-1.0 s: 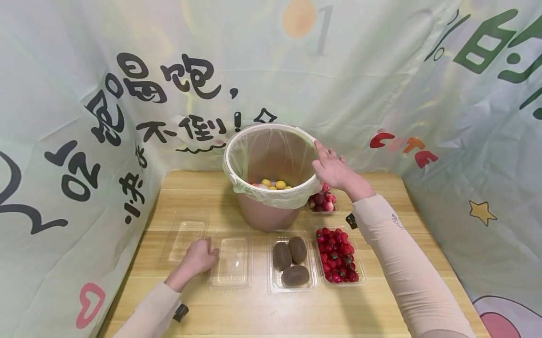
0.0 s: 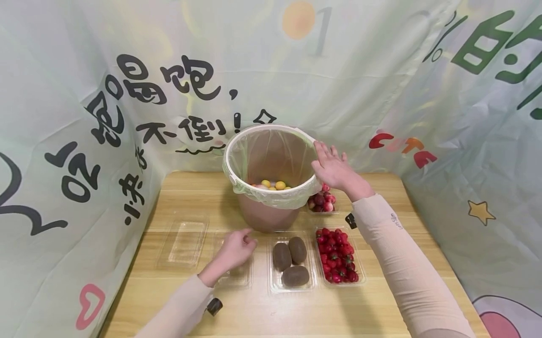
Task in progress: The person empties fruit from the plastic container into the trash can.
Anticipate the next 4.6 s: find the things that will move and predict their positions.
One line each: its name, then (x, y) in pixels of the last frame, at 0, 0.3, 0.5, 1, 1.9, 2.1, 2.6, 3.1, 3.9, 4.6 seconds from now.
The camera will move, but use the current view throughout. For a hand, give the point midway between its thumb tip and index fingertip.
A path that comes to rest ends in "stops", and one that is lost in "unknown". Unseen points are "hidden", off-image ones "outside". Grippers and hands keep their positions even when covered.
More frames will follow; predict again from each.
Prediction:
clear plastic kiwi container: (291, 262) (291, 262) (291, 262) (291, 262) (290, 260) (289, 261) (287, 256) (284, 243) (284, 242) (274, 202)
three brown kiwis: (291, 261) (291, 261) (291, 261) (291, 261) (290, 259) (290, 260) (289, 254) (285, 243) (286, 241) (276, 203)
left hand: (259, 236) (266, 237) (269, 240) (272, 247) (275, 250) (275, 249) (271, 241) (264, 228) (265, 220) (255, 189)

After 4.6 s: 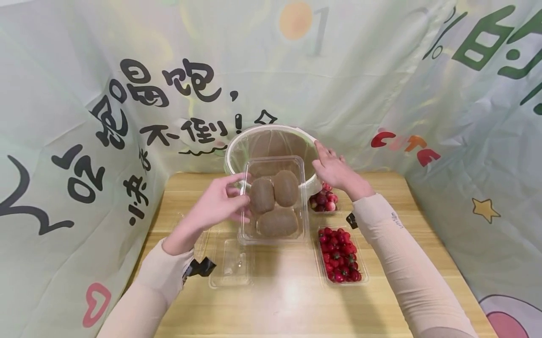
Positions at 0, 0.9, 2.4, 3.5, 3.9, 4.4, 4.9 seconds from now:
clear plastic kiwi container: (274, 201) (265, 165) (260, 134) (254, 129) (254, 129) (257, 130) (264, 141)
three brown kiwis: (275, 202) (265, 164) (260, 136) hidden hidden hidden hidden
left hand: (255, 188) (245, 155) (241, 131) (235, 127) (236, 126) (237, 127) (243, 135)

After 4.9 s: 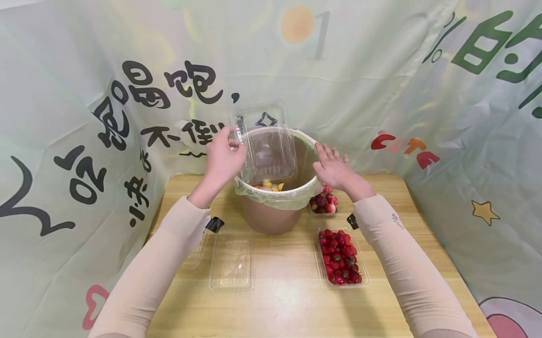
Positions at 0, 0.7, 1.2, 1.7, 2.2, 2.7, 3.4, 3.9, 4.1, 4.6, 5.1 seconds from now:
clear plastic kiwi container: (265, 143) (272, 163) (276, 179) (282, 199) (285, 216) (290, 235) (291, 254) (294, 264) (293, 266) stops
left hand: (245, 137) (251, 155) (259, 171) (267, 191) (267, 206) (271, 224) (276, 248) (278, 255) stops

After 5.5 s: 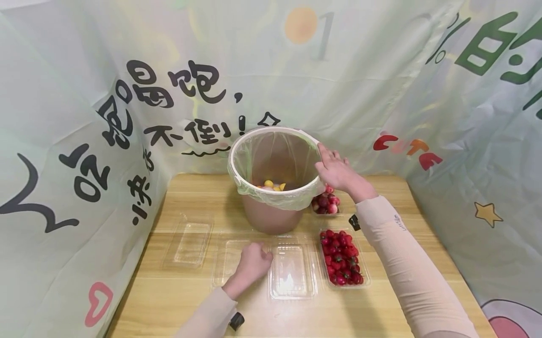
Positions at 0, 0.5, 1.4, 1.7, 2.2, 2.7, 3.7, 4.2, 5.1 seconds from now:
clear plastic plum container: (326, 204) (326, 204) (326, 204) (326, 204) (326, 204) (326, 204) (324, 203) (330, 193) (341, 167)
bunch of red and pale plums: (326, 202) (326, 202) (326, 202) (326, 202) (326, 202) (326, 202) (324, 201) (331, 191) (341, 165)
left hand: (272, 249) (251, 216) (246, 141) stops
right hand: (324, 151) (324, 151) (340, 152) (350, 163) (353, 183) (351, 196) (346, 204) (351, 197) (366, 174)

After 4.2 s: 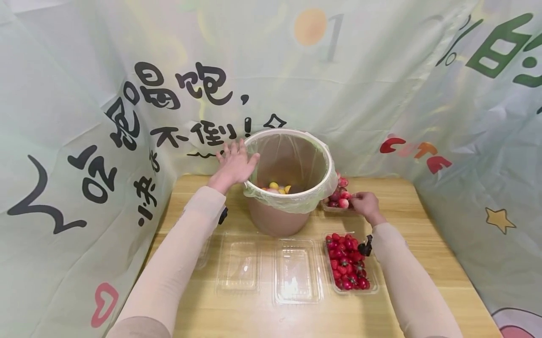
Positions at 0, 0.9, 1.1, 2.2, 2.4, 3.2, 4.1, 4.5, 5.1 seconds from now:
clear plastic plum container: (336, 196) (349, 170) (352, 166) (344, 134) (331, 130) (296, 122) (296, 121) (295, 119) (295, 113)
bunch of red and pale plums: (338, 194) (349, 168) (352, 164) (344, 132) (331, 128) (295, 124) (294, 124) (293, 123) (295, 129)
right hand: (357, 200) (373, 177) (377, 172) (371, 141) (358, 137) (323, 129) stops

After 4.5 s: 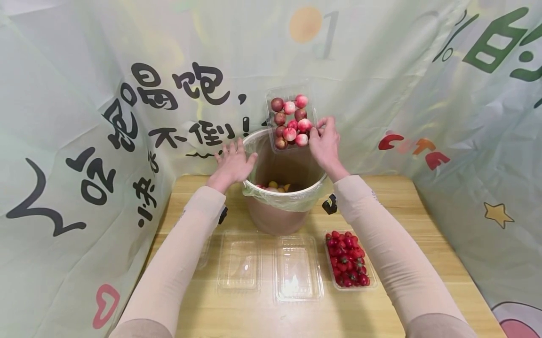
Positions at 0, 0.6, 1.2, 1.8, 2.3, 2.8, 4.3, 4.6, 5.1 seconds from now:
clear plastic plum container: (291, 117) (291, 112) (292, 110) (291, 109) (290, 109) (290, 107) (312, 103) (331, 108) (353, 122)
bunch of red and pale plums: (290, 122) (293, 128) (293, 127) (294, 126) (294, 128) (286, 138) (280, 184) stops
right hand: (321, 127) (321, 126) (321, 124) (321, 124) (322, 123) (323, 123) (338, 120) (357, 121) (380, 134)

